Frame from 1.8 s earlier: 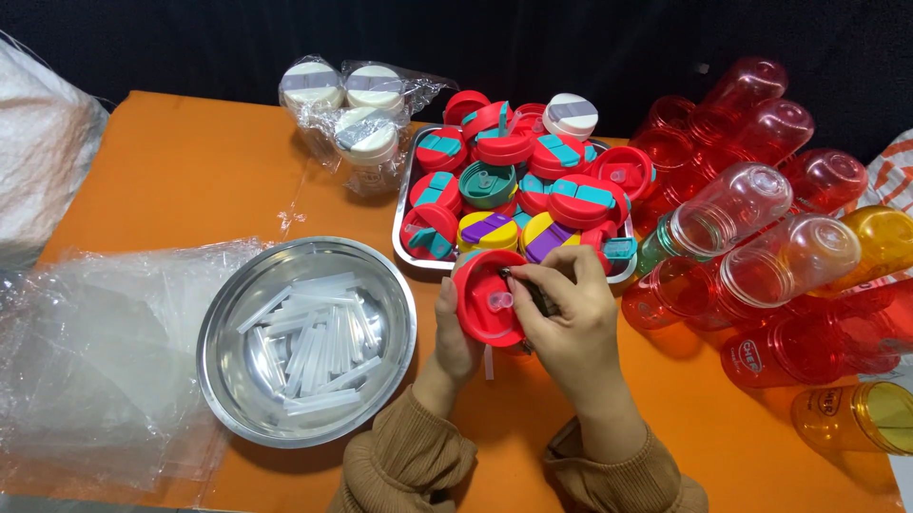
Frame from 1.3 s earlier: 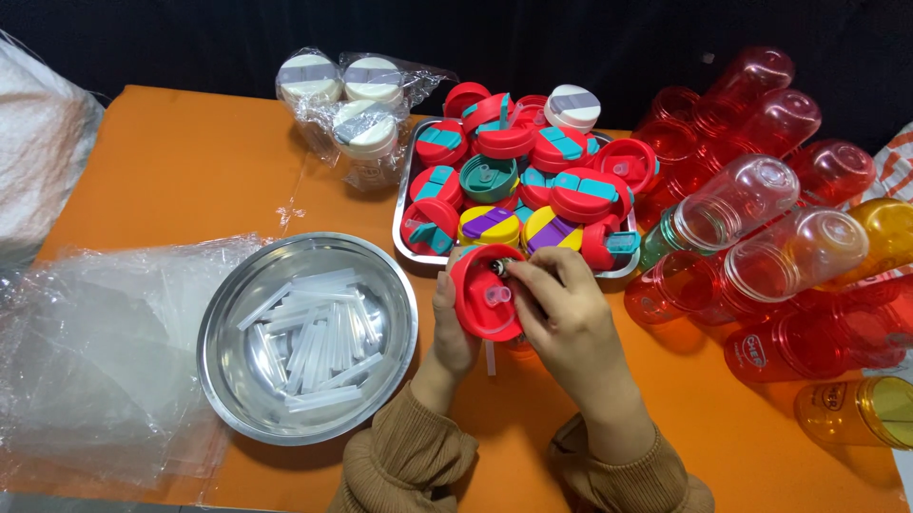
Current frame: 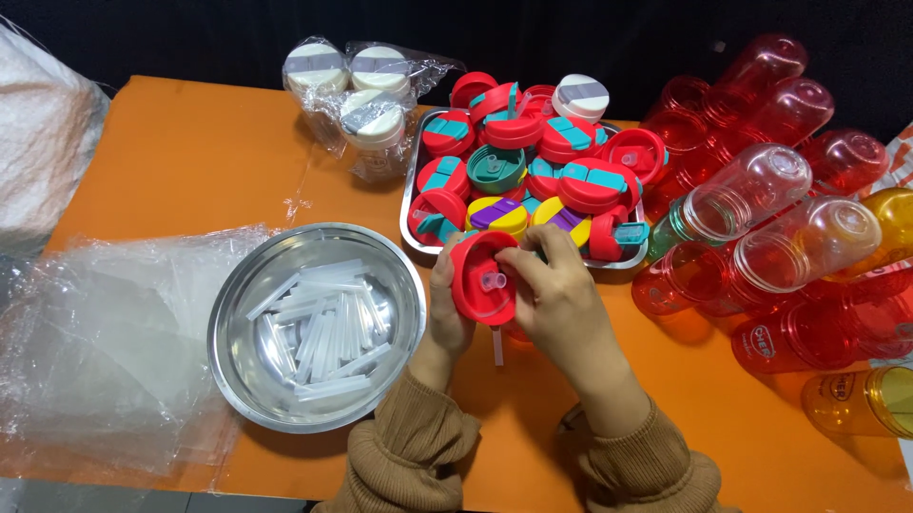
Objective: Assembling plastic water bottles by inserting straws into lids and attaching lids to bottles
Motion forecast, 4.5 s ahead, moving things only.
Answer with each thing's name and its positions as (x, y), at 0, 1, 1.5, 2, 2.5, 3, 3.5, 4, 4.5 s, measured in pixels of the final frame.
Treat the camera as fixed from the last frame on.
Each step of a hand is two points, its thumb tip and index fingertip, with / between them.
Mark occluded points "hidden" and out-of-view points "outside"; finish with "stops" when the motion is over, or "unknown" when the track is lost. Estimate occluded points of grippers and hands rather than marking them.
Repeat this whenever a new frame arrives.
red lid with teal flip top: (486, 278) (505, 288) (492, 282) (489, 278) (480, 271) (513, 304) (499, 278) (477, 260) (474, 266)
green and white patterned cloth: hidden (521, 267) (514, 266) (498, 297) (484, 294) (517, 296) (519, 267) (474, 273) (493, 300)
left hand: (441, 251)/(485, 242) (459, 254)/(510, 240) (441, 257)/(490, 237) (435, 260)/(486, 240) (429, 257)/(476, 233) (473, 256)/(527, 252) (455, 252)/(500, 237) (420, 246)/(451, 215) (432, 271)/(458, 228)
right hand: (510, 263)/(501, 261) (539, 274)/(515, 278) (517, 282)/(508, 280) (483, 323)/(500, 320) (509, 321)/(482, 311) (537, 287)/(513, 289) (558, 291)/(512, 285) (475, 311)/(462, 293) (506, 320)/(489, 280)

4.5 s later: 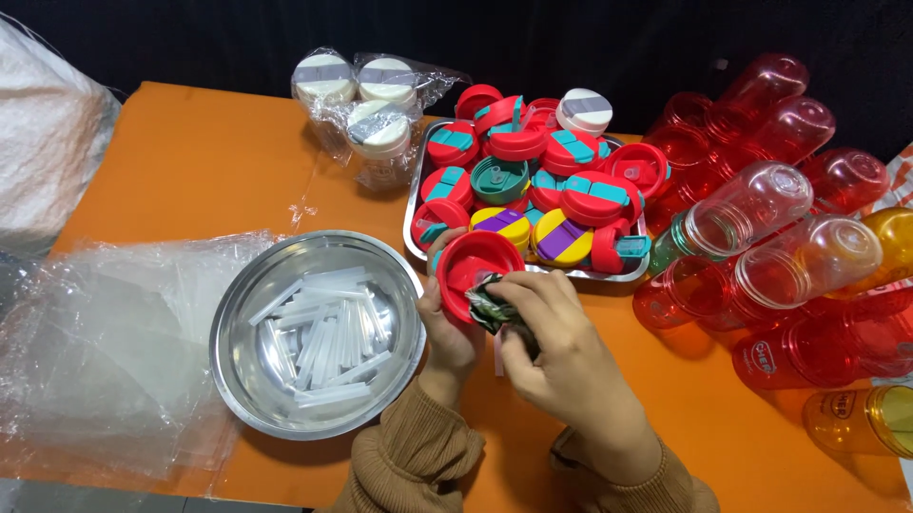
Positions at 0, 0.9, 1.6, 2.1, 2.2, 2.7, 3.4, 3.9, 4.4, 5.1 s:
left hand: (437, 279)/(462, 237) (430, 281)/(459, 241) (421, 269)/(456, 239) (423, 273)/(463, 242) (425, 274)/(465, 245) (441, 265)/(476, 244) (411, 256)/(475, 244) (410, 251)/(473, 250) (428, 250)/(498, 259) (412, 260)/(456, 228)
right hand: (509, 329)/(492, 290) (483, 339)/(462, 305) (497, 338)/(465, 297) (489, 337)/(469, 309) (496, 338)/(468, 313) (511, 331)/(475, 313) (503, 320)/(488, 314) (507, 317)/(493, 318) (506, 328)/(499, 309) (493, 331)/(491, 311)

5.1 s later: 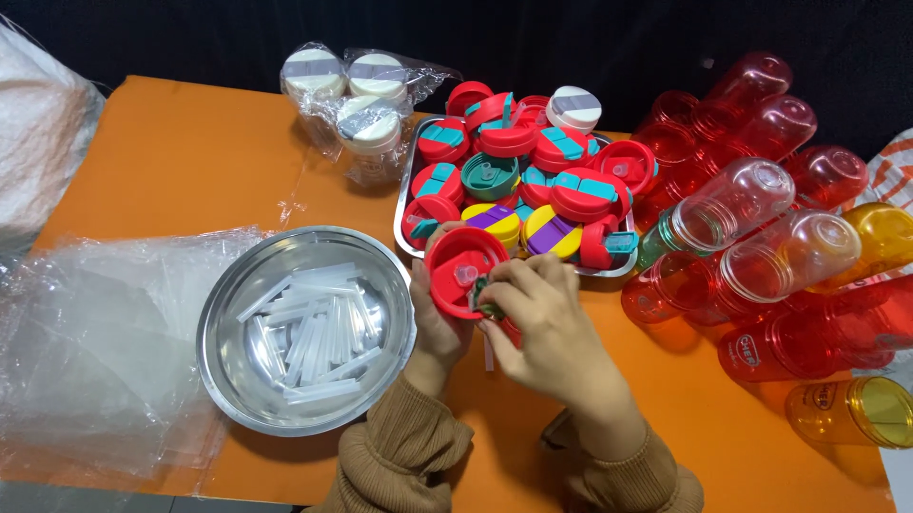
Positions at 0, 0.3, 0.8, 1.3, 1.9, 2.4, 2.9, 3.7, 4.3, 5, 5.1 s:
red lid with teal flip top: (466, 271) (469, 272) (471, 260) (469, 267) (477, 270) (474, 274) (503, 302) (493, 282) (491, 281) (448, 260) (445, 260)
green and white patterned cloth: (485, 298) (479, 309) (485, 294) (479, 301) (477, 303) (498, 280) (523, 259) (489, 328) (551, 301) (469, 291) (477, 280)
left hand: (405, 255)/(449, 223) (412, 256)/(456, 224) (433, 263)/(473, 221) (411, 250)/(469, 236) (462, 317)/(439, 252) (421, 258)/(458, 231) (465, 262)/(513, 260) (452, 276)/(491, 245) (441, 268)/(482, 240) (395, 268)/(422, 226) (386, 258)/(443, 234)
right hand: (486, 326)/(484, 305) (484, 333)/(475, 310) (510, 305)/(477, 300) (498, 325)/(475, 309) (466, 320)/(469, 308) (500, 295)/(500, 300) (532, 266)/(512, 270) (491, 322)/(476, 307) (567, 276)/(560, 257) (487, 321)/(460, 298) (495, 307)/(466, 293)

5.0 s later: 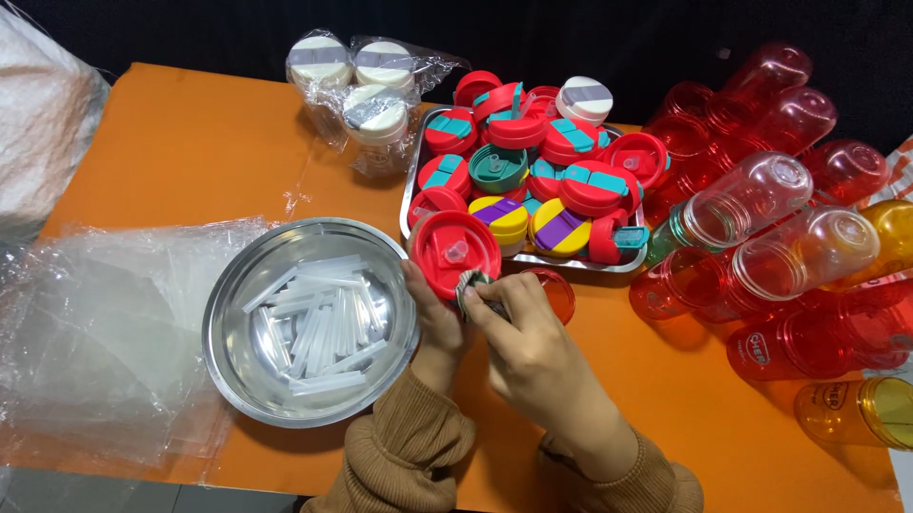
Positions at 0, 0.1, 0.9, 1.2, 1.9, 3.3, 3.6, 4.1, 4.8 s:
red lid with teal flip top: (454, 255) (450, 255) (492, 285) (464, 264) (497, 270) (509, 307) (500, 296) (473, 269) (460, 260)
green and white patterned cloth: (475, 288) (483, 276) (520, 257) (487, 286) (488, 289) (514, 250) (523, 247) (484, 299) (479, 292)
left hand: (399, 263)/(427, 221) (391, 253)/(448, 228) (421, 250)/(483, 241) (406, 252)/(454, 231) (452, 266)/(489, 236) (469, 268)/(525, 252) (452, 266)/(512, 250) (426, 261)/(465, 232) (401, 248)/(445, 224)
right hand: (493, 319)/(466, 295) (501, 305)/(472, 290) (557, 265)/(516, 258) (501, 311)/(476, 299) (494, 314)/(478, 294) (535, 270)/(500, 265) (532, 268)/(516, 254) (503, 328)/(474, 303) (495, 315)/(463, 305)

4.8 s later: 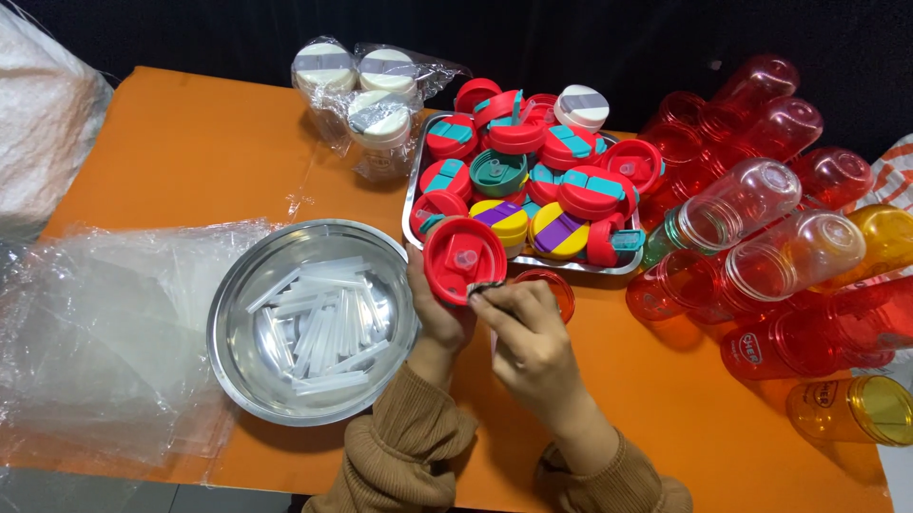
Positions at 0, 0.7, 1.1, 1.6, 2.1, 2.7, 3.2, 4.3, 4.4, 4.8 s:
red lid with teal flip top: (464, 259) (509, 253) (497, 248) (489, 248) (490, 267) (491, 257) (493, 250) (484, 255) stops
green and white patterned cloth: (484, 289) (538, 258) (516, 258) (501, 268) (536, 258) (527, 250) (526, 248) (502, 268) (507, 263) (511, 260)
left hand: (406, 247)/(449, 225) (513, 292)/(499, 214) (508, 290)/(478, 221) (482, 296)/(472, 214) (467, 297)/(493, 220) (478, 304)/(476, 220) (466, 279)/(439, 213) (452, 272)/(449, 209) (458, 280)/(456, 210) (463, 276)/(449, 211)
right hand: (500, 312)/(468, 302) (555, 269)/(544, 265) (551, 290)/(504, 277) (532, 291)/(487, 288) (552, 282)/(530, 274) (544, 274)/(520, 267) (541, 267)/(519, 261) (524, 280)/(494, 274) (531, 275)/(502, 269) (538, 278)/(509, 268)

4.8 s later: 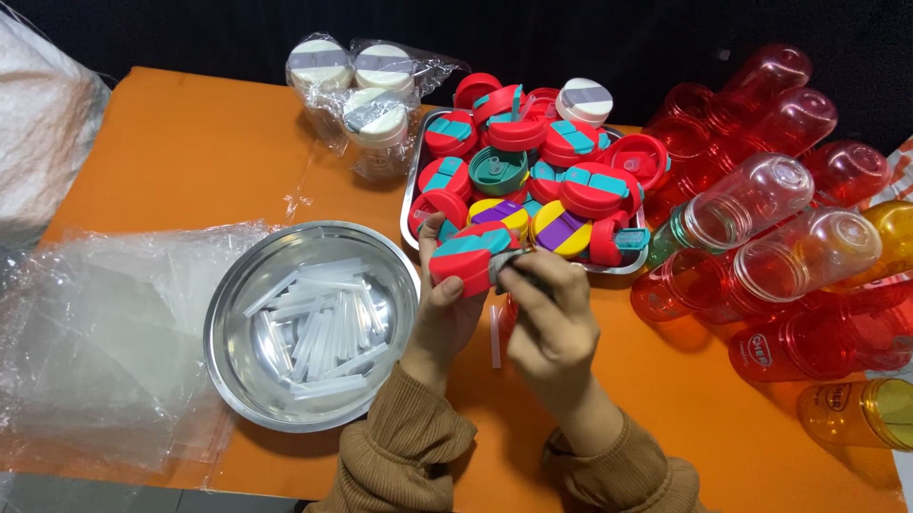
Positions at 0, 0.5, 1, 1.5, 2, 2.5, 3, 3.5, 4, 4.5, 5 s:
red lid with teal flip top: (474, 259) (488, 273) (476, 267) (467, 269) (496, 286) (469, 258) (433, 235) (433, 238) (424, 235) (462, 257) (464, 263)
green and white patterned cloth: (506, 266) (537, 265) (480, 289) (477, 283) (487, 262) (590, 293) (582, 340) stops
translucent plastic straw: (495, 336) (495, 336) (495, 336) (495, 336) (495, 336) (495, 336) (495, 336) (492, 340) (500, 340) (535, 270) (520, 280)
left hand: (457, 283)/(444, 214) (444, 307)/(478, 228) (432, 261)/(470, 206) (426, 259)/(448, 218) (458, 266)/(496, 236) (422, 248)/(451, 219) (386, 244)/(437, 213) (386, 243)/(439, 217) (382, 245)/(427, 206) (427, 260)/(445, 218) (435, 267)/(462, 225)
right hand: (534, 285)/(503, 275) (549, 263)/(536, 254) (507, 296)/(470, 289) (498, 307)/(463, 287) (502, 287)/(477, 266) (612, 304)/(592, 287) (543, 391)/(526, 370) (481, 381)/(492, 372) (502, 372)/(505, 320) (508, 267)/(523, 259) (501, 274)/(517, 270)

